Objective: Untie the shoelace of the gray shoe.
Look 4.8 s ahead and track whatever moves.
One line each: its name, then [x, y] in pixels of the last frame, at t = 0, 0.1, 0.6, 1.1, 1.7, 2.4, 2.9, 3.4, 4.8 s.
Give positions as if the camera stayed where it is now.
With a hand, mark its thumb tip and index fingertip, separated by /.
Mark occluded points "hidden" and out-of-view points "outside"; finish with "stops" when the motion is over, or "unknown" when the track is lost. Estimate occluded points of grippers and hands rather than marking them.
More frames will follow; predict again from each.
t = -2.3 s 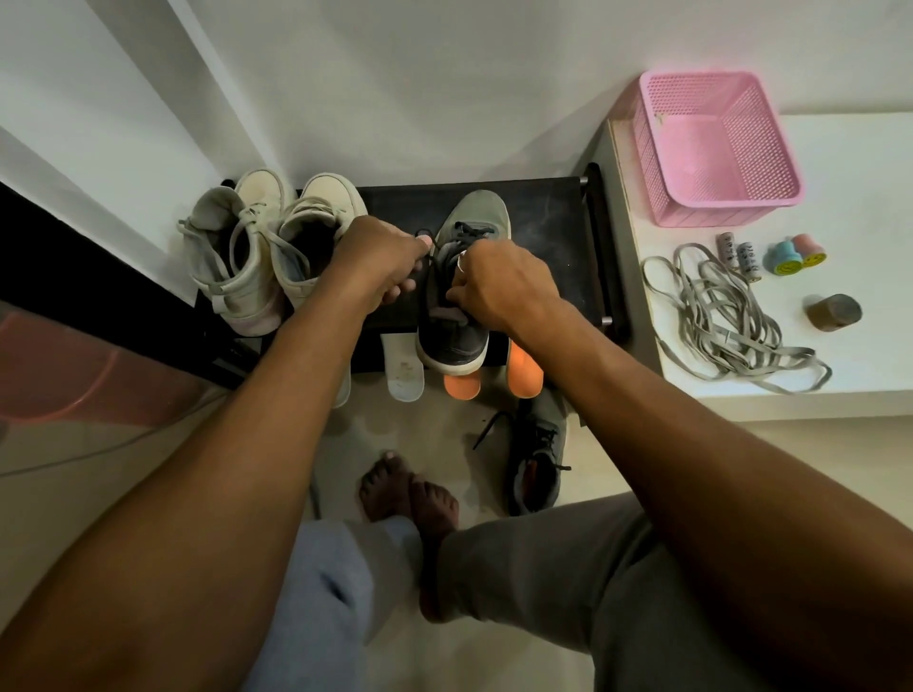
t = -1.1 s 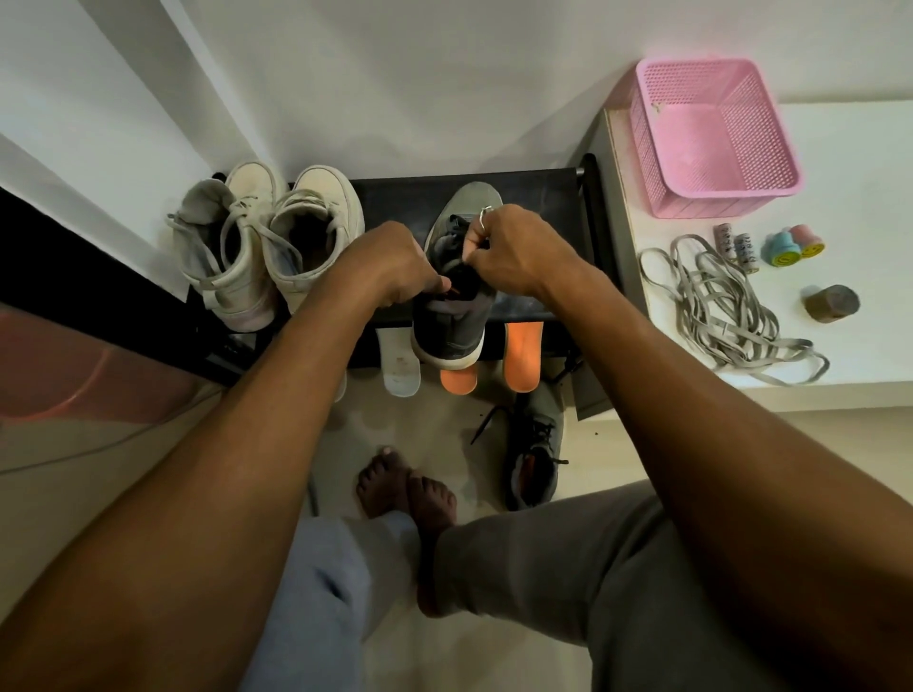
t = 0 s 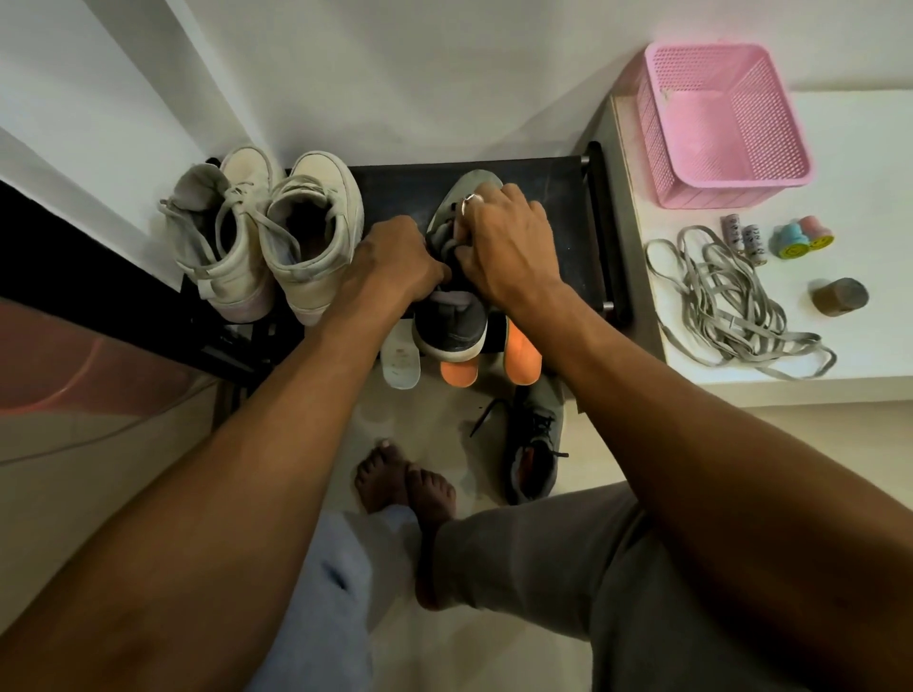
gray sneaker with black laces: [455, 268] [455, 268] [461, 267] [465, 267] [460, 261] [418, 245] [417, 244] [411, 224] [411, 224]
left hand: [446, 271]/[426, 270] [444, 270]/[424, 267] [444, 281]/[427, 272] [461, 238]/[456, 217] [438, 200]/[418, 207] [403, 190]/[388, 203] [393, 219]/[380, 189] [552, 328]/[549, 331] [527, 441]/[521, 445]
right hand: [461, 236]/[467, 227] [459, 227]/[469, 222] [474, 203]/[492, 207] [471, 210]/[495, 220] [450, 208]/[495, 215] [424, 204]/[439, 238] [400, 221]/[440, 209] [563, 319]/[572, 343] [552, 433]/[555, 437]

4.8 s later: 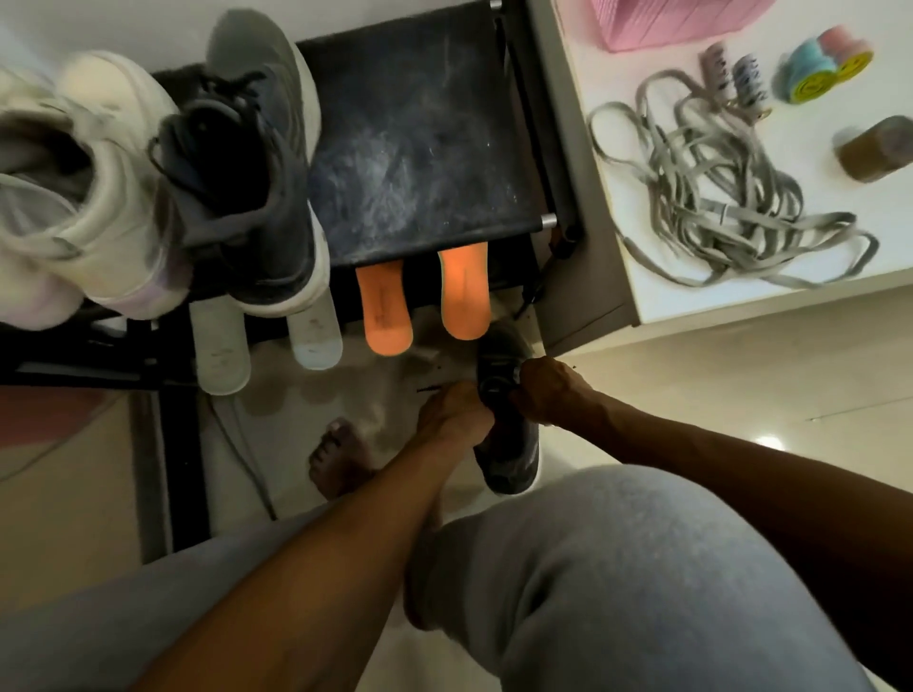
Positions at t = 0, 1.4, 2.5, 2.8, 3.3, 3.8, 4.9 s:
gray sneaker with black laces: [506, 411] [434, 193] [396, 200] [406, 203] [405, 202] [414, 211] [414, 215]
left hand: [486, 406]/[479, 411] [345, 72]/[348, 159] [321, 115]/[358, 139] [343, 133]/[359, 113] [348, 146]/[367, 167] [348, 133]/[388, 121] [351, 137]/[364, 127]
right hand: [515, 392]/[521, 393] [472, 29]/[511, 81] [455, 66]/[450, 103] [417, 108]/[432, 153] [422, 101]/[430, 140] [427, 107]/[410, 123] [432, 115]/[411, 121]

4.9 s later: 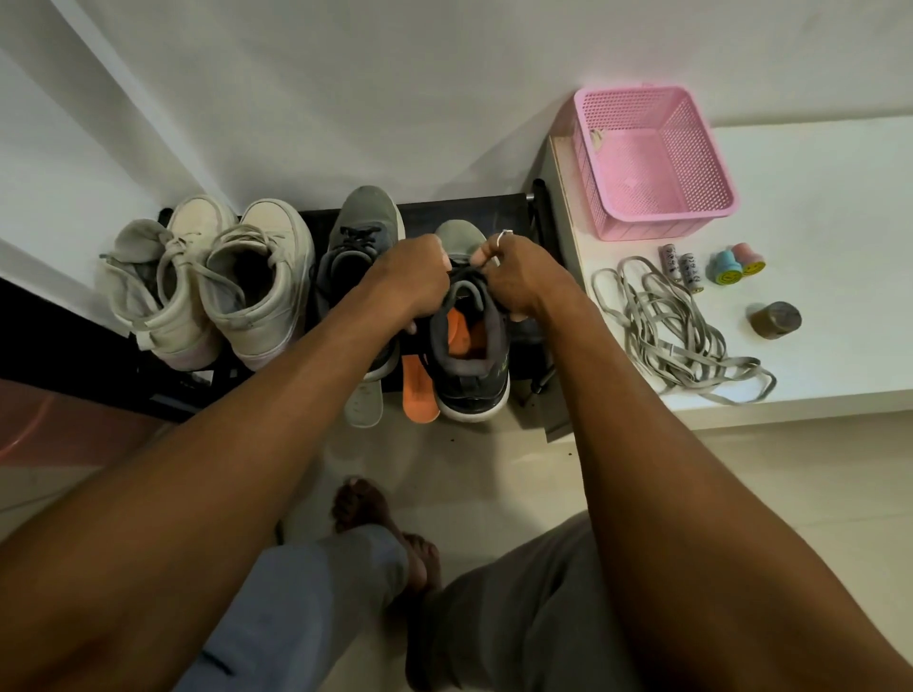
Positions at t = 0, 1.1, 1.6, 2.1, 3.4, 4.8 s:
left hand: [435, 275]/[441, 267] [450, 272]/[445, 255] [448, 272]/[464, 253] [448, 267]/[440, 246] [422, 299]/[422, 290] [439, 294]/[449, 284]
right hand: [487, 267]/[473, 269] [489, 278]/[501, 269] [491, 270]/[483, 262] [491, 266]/[493, 259] [516, 304]/[527, 277] [460, 249]/[472, 250]

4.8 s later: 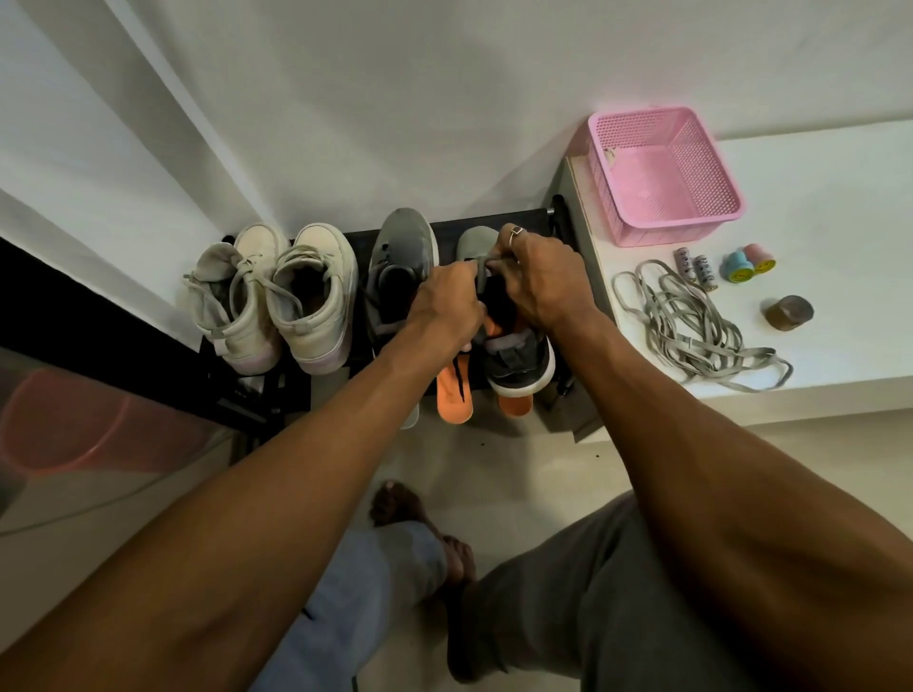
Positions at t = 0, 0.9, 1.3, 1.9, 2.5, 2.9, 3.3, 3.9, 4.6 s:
left hand: [474, 298]/[482, 289] [484, 259]/[468, 270] [487, 234]/[465, 250] [487, 246]/[471, 276] [487, 237]/[470, 276] [492, 239]/[467, 268] [487, 281]/[456, 301] [490, 268]/[491, 287] [477, 244]/[486, 250]
right hand: [492, 257]/[503, 258] [500, 275]/[500, 260] [499, 240]/[512, 245] [515, 240]/[517, 247] [517, 237]/[518, 239] [514, 240]/[525, 273] [511, 253]/[537, 280] [504, 247]/[505, 264] [494, 241]/[503, 243]

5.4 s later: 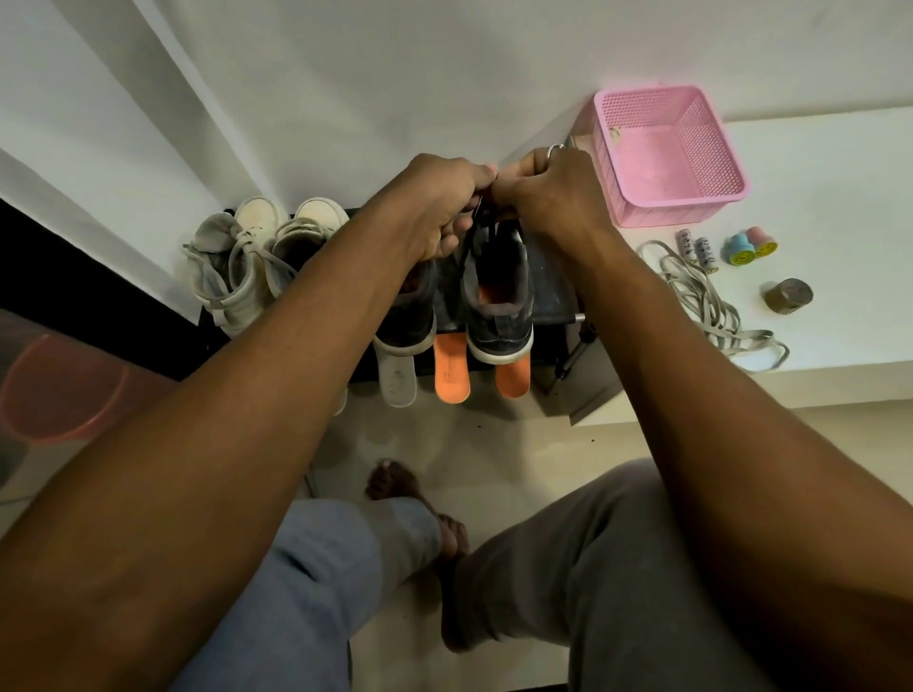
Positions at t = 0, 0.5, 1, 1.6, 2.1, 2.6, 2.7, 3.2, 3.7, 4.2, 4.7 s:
left hand: [490, 167]/[481, 193] [508, 196]/[496, 217] [505, 229]/[491, 250] [501, 292]/[483, 296] [468, 253]/[447, 264] [477, 248]/[463, 263] [475, 246]/[463, 256] [465, 253]/[467, 261] [476, 257]/[464, 267] [470, 258]/[457, 269] [477, 261]/[461, 267]
right hand: [492, 193]/[505, 195] [494, 171]/[505, 174] [498, 201]/[505, 202] [504, 268]/[512, 273] [505, 251]/[510, 260] [509, 241]/[520, 251] [519, 231]/[524, 245] [505, 248]/[529, 230] [526, 239]/[532, 251] [508, 249]/[522, 259] [500, 255]/[524, 259]

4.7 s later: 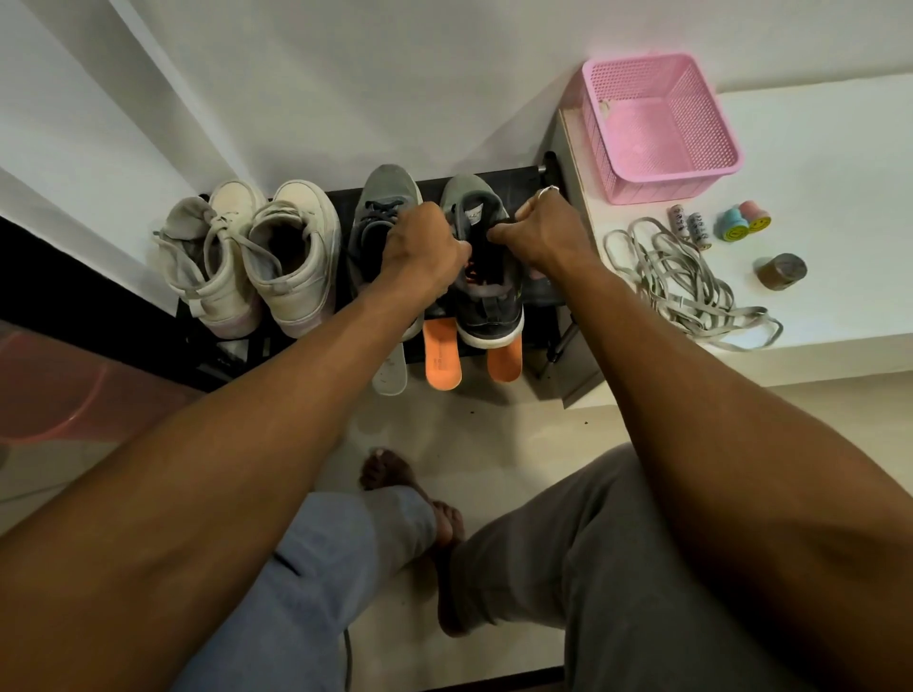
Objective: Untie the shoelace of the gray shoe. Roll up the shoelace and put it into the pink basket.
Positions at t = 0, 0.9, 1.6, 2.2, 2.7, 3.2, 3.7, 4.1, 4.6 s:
gray sneaker with black laces: [482, 263] [480, 251] [558, 218] stops
loose light gray shoelace: [685, 284] [685, 284] [685, 284] [682, 297] [711, 255] outside hidden hidden hidden
left hand: [465, 242]/[449, 249] [459, 232]/[445, 230] [591, 238]/[592, 219] [621, 261]/[636, 251] [616, 246]/[626, 236] [785, 68]/[792, 43] outside unknown
right hand: [489, 236]/[513, 239] [490, 229]/[506, 217] [650, 259]/[675, 253] [639, 297]/[674, 295] [726, 221]/[750, 235] outside unknown

